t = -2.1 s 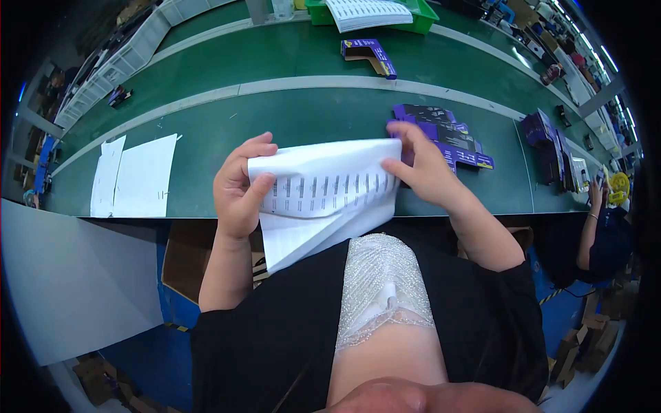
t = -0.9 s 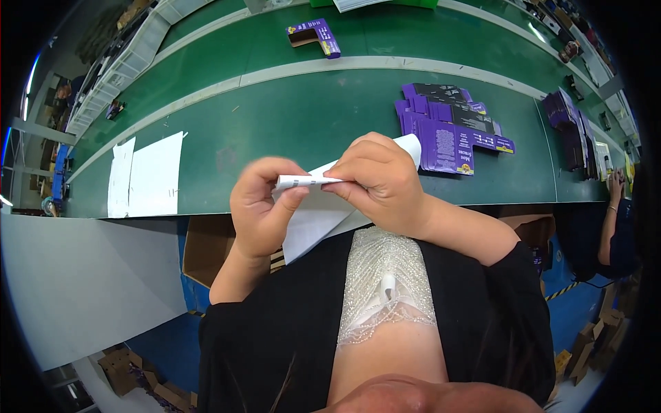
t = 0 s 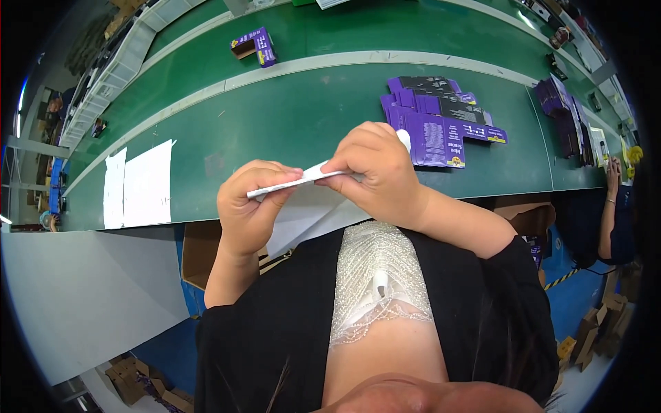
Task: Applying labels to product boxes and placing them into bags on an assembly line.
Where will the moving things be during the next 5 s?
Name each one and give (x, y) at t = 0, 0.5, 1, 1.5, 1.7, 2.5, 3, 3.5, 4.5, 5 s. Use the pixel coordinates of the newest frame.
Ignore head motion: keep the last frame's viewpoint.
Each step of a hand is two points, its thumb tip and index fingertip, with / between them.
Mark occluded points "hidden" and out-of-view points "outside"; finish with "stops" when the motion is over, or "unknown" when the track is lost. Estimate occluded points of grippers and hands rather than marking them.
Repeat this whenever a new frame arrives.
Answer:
white barcode label sheet: (310, 196) (304, 192) (302, 189) (301, 183) (304, 179) (309, 177) (311, 174) (325, 176) (417, 196) (410, 169)
left hand: (297, 188)/(295, 180) (279, 178)/(275, 172) (268, 172)/(263, 167) (260, 166)/(254, 161) (258, 162)/(252, 161) (253, 160)/(247, 158) (250, 157)/(245, 158) (269, 164)/(263, 167) (403, 190)/(397, 190) (404, 147)/(396, 148)
right hand: (327, 178)/(328, 171) (335, 168)/(337, 161) (347, 159)/(349, 152) (358, 158)/(359, 148) (365, 152)/(365, 138) (385, 156)/(388, 137) (397, 155)/(404, 136) (403, 177)/(411, 146) (498, 219)/(495, 208) (490, 150)/(489, 139)

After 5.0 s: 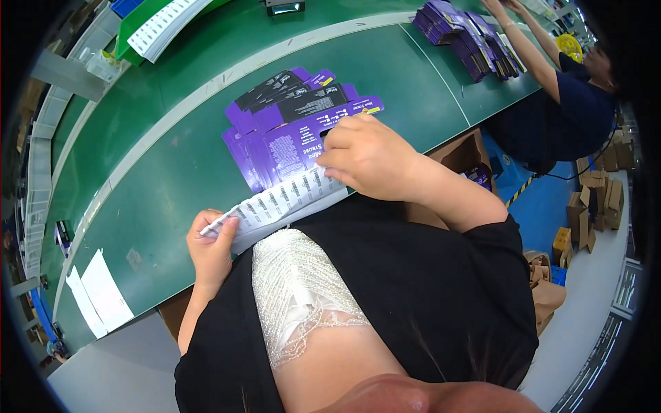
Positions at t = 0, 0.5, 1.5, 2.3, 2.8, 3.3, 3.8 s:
small white barcode sticker: hidden (357, 200) (297, 87) (290, 96) (292, 98) (298, 97) (301, 96)
small white barcode sticker: hidden (358, 219) (294, 25) (279, 51) (282, 46) (291, 51) (293, 50)
left hand: (232, 218)/(225, 225) (229, 211)/(223, 215) (253, 113)/(251, 90) (276, 129)/(271, 98) (280, 122)/(278, 92) (284, 116)/(286, 91) (291, 109)/(295, 87)
right hand: (335, 168)/(325, 157) (364, 196)/(358, 189) (291, 84)/(306, 32) (287, 86)/(294, 53) (300, 83)/(298, 48) (308, 85)/(304, 53) (313, 83)/(306, 52)

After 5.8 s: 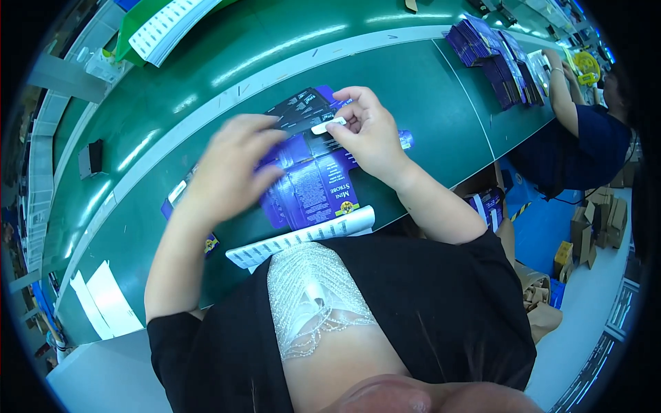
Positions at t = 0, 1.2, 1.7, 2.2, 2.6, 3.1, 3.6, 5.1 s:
small white barcode sticker: (327, 126) (325, 130) (329, 128) (332, 124) (331, 131) (327, 125) (318, 126) (313, 127)
left hand: (259, 168)/(260, 137) (314, 172)/(315, 136) (317, 169)/(318, 134) (317, 169)/(314, 138) (318, 139)/(315, 121) (310, 134)/(311, 116) (306, 158)/(300, 137) (308, 160)/(307, 133)

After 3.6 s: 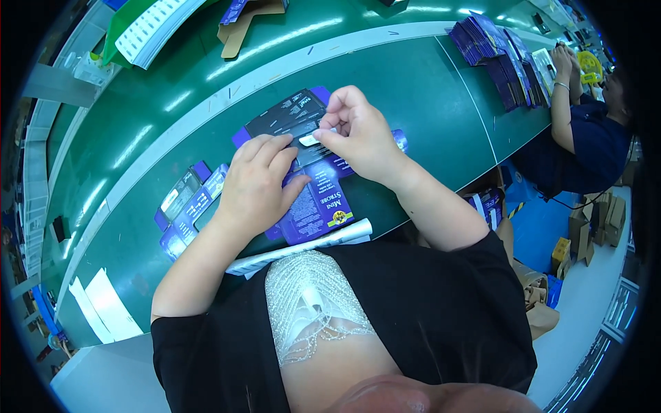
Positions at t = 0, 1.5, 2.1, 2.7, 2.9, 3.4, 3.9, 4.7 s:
flat purple product box: (318, 173) (318, 173) (318, 173) (318, 173) (322, 177) (298, 206) (224, 201) (190, 207)
small white barcode sticker: (313, 138) (309, 139) (313, 139) (318, 138) (317, 138) (292, 154) (203, 140) hidden
left hand: (300, 174)/(294, 151) (302, 176)/(301, 147) (304, 171)/(308, 142) (302, 172)/(306, 140) (283, 181)/(284, 149) (243, 211)/(248, 190) (155, 216)/(169, 193) (190, 225)/(168, 195)
right hand: (321, 136)/(329, 113) (324, 134)/(324, 115) (329, 129)/(328, 113) (353, 139)/(353, 119) (369, 161)/(364, 141) (356, 206)/(359, 194) (299, 243)/(279, 249) (337, 250)/(324, 236)

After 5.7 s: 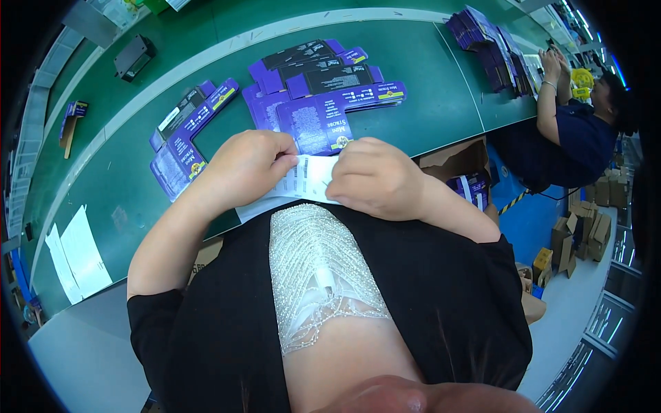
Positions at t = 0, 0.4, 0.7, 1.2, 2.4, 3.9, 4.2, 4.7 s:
flat purple product box: (325, 106) (325, 106) (325, 106) (325, 106) (325, 106) (331, 96) (259, 66) (188, 118)
small white barcode sticker: hidden (333, 115) (325, 107) (332, 70) (324, 73) (329, 63) (237, 32) (206, 65)
small white barcode sticker: hidden (343, 81) (335, 31) (329, 28) (332, 27) (337, 19) outside (335, 46)
left hand: (282, 164)/(282, 165) (327, 117)/(327, 114) (319, 113)/(323, 101) (301, 105)/(309, 67) (313, 107)/(319, 61) (313, 64)/(312, 45) (231, 17)/(233, 17) (196, 62)/(195, 52)
right hand: (341, 183)/(338, 177) (347, 113)/(371, 49) (338, 90)/(354, 31) (337, 60)/(346, 24) (341, 58)/(344, 25) (372, 82)/(356, 19) (376, 33)/outside (346, 50)/(358, 39)

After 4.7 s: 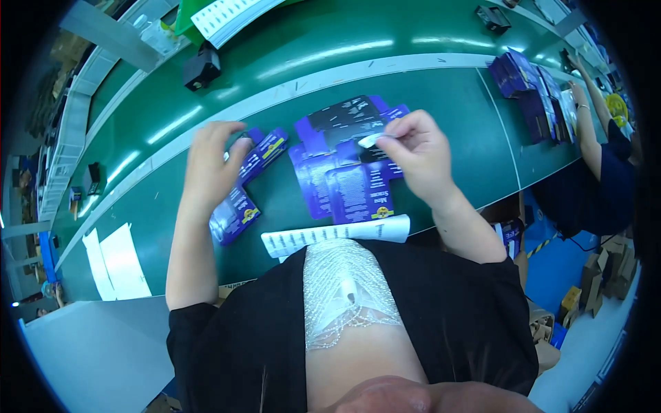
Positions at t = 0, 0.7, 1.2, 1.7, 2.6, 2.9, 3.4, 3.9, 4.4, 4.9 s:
white barcode label sheet: (336, 234) (336, 234) (336, 234) (336, 234) (336, 234) (336, 234) (336, 234) (336, 234) (336, 234) (349, 233)
flat purple product box: (236, 176) (246, 163) (246, 163) (246, 163) (246, 163) (246, 163) (246, 163) (246, 163) hidden hidden
flat purple product box: (364, 173) (364, 173) (364, 173) (364, 173) (364, 173) (364, 173) (373, 166) (328, 164) (242, 187) (242, 187)
small white barcode sticker: (250, 128) (223, 158) (223, 158) (223, 158) (223, 158) (223, 158) (223, 158) hidden hidden hidden
small white barcode sticker: (372, 139) (384, 130) (372, 136) (374, 135) (384, 134) (389, 135) (386, 136) (335, 127) (269, 157) (226, 181)
left hand: (240, 142)/(238, 128) (350, 166)/(351, 138) (357, 176)/(358, 144) (359, 174)/(363, 141) (372, 170)/(376, 135) (375, 170)/(383, 137) (357, 159)/(362, 137) (314, 126)/(321, 114) (232, 173)/(231, 155) (336, 229)/(335, 224)
right hand: (382, 143)/(394, 133) (379, 135)/(384, 135) (372, 136)/(377, 139) (373, 135)/(378, 138) (393, 136)/(395, 123) (401, 136)/(402, 122) (414, 165)/(410, 140) (392, 163)/(391, 145) (389, 229)/(379, 209) (393, 248)/(394, 245)

